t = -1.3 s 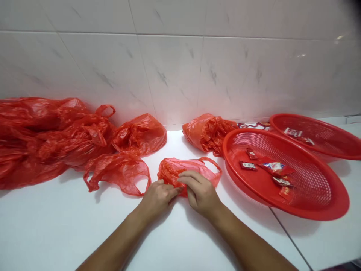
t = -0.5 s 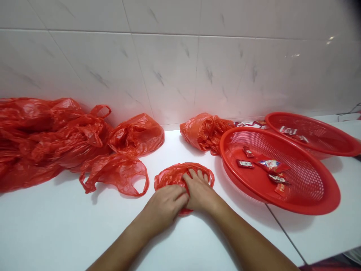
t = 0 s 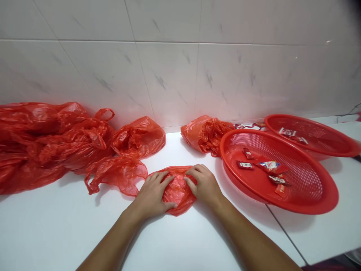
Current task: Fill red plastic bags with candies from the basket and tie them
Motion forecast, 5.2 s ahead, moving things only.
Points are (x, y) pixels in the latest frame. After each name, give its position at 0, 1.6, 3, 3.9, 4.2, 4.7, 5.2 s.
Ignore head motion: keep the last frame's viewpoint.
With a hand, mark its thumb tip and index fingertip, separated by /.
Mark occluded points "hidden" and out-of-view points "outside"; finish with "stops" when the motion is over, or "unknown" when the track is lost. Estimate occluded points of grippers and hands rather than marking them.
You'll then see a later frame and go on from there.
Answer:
red plastic bag: (177, 190) (181, 184) (181, 183) (177, 191) stops
handful of wrapped candies: (268, 169) (261, 172) (245, 152) (186, 182) (186, 181) (182, 187) (181, 188)
left hand: (172, 204)/(175, 178) (172, 197)/(174, 175) (170, 195)/(173, 174) (171, 204)/(173, 170) (172, 205)/(175, 171) stops
right hand: (186, 178)/(183, 177) (267, 181)/(263, 168) (248, 139)/(250, 142) (183, 176)/(187, 171) (183, 171)/(186, 169) (185, 171)/(185, 169) (185, 175)/(183, 171)

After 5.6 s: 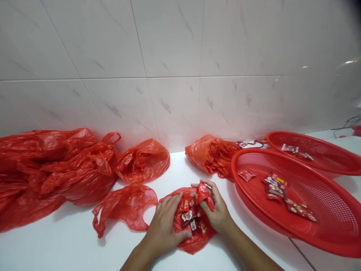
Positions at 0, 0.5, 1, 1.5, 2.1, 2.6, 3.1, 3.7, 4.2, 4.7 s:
red plastic bag: (189, 221) (192, 219) (191, 219) (185, 211) (196, 216) (196, 268) (194, 269) (196, 254) (190, 253) (188, 207)
handful of wrapped candies: (195, 212) (191, 216) (191, 216) (188, 208) (195, 208) hidden hidden hidden hidden hidden
left hand: (191, 235)/(184, 196) (192, 227)/(182, 193) (158, 204)/(157, 212) (128, 200)/(131, 184) (176, 205)/(177, 200) (192, 231)/(186, 236) (191, 224)/(193, 232) (190, 232)/(189, 209) (184, 220)/(184, 220) (153, 193)/(147, 197)
right hand: (199, 200)/(201, 183) (199, 205)/(190, 190) (222, 202)/(220, 204) (216, 183)/(219, 176) (219, 210)/(217, 179) (178, 266)/(174, 216) (192, 215)/(190, 250) (199, 232)/(191, 235) (192, 230)/(179, 225) (220, 185)/(219, 206)

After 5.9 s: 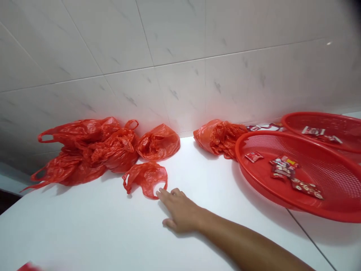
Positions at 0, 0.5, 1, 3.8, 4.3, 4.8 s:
red plastic bag: (146, 178) (166, 190) (185, 188) (190, 189) (187, 185) (167, 181)
handful of wrapped candies: (284, 169) (284, 169) (284, 169) (255, 146) (235, 158) (201, 179)
right hand: (165, 223)/(158, 194) (192, 183)/(197, 189) (218, 201)/(215, 205) (257, 158)/(254, 147) unknown

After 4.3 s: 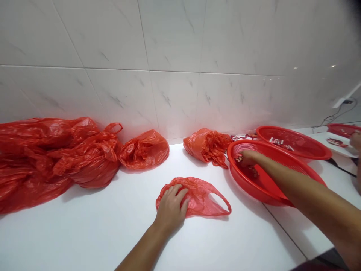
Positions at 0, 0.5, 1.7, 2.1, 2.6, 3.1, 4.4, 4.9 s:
red plastic bag: (193, 196) (180, 193) (183, 184) (179, 184) (176, 178) (184, 180) (183, 187) (183, 192)
handful of wrapped candies: (227, 165) (200, 188) (183, 182) (180, 182) (183, 178) hidden (193, 190) (193, 193)
left hand: (185, 198)/(188, 192) (165, 196)/(174, 189) unknown

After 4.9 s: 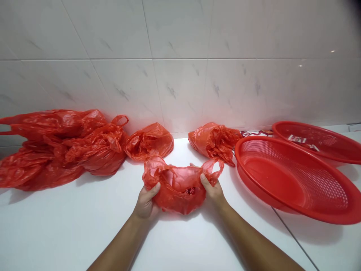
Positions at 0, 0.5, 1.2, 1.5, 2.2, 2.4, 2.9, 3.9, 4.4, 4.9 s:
red plastic bag: (180, 187) (179, 183) (184, 212) (187, 224) (192, 231) (191, 229) (189, 225) (188, 209) (187, 183) (184, 194)
left hand: (159, 181)/(163, 171) (144, 163)/(156, 162) (144, 165)/(162, 171) (182, 190)/(176, 192) (180, 199)/(189, 183) (179, 201)/(189, 192) (181, 191)/(178, 187) (164, 175)/(161, 181) (155, 171)/(153, 177) (193, 215)/(185, 177)
right hand: (199, 175)/(192, 168) (209, 161)/(199, 162) (215, 152)/(204, 162) (187, 182)/(186, 180) (185, 185)/(174, 191) (191, 174)/(181, 190) (185, 196)/(191, 205) (209, 167)/(201, 182) (202, 168)/(201, 167) (192, 192)/(186, 184)

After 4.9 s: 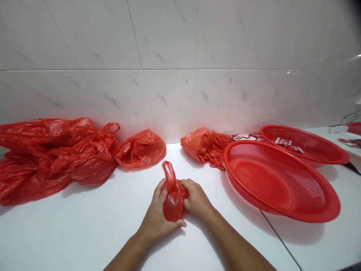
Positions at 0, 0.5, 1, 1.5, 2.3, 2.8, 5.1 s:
left hand: (182, 223)/(174, 184) (178, 210)/(178, 195) (172, 201)/(171, 203) (175, 220)/(174, 184) (171, 204)/(173, 199) (170, 203)/(170, 204) (105, 189)/(109, 186)
right hand: (183, 199)/(176, 192) (181, 204)/(176, 198) (178, 207)/(171, 185) (179, 204)/(170, 196) (178, 207)/(176, 206) (177, 207)/(179, 205) (174, 207)/(171, 204)

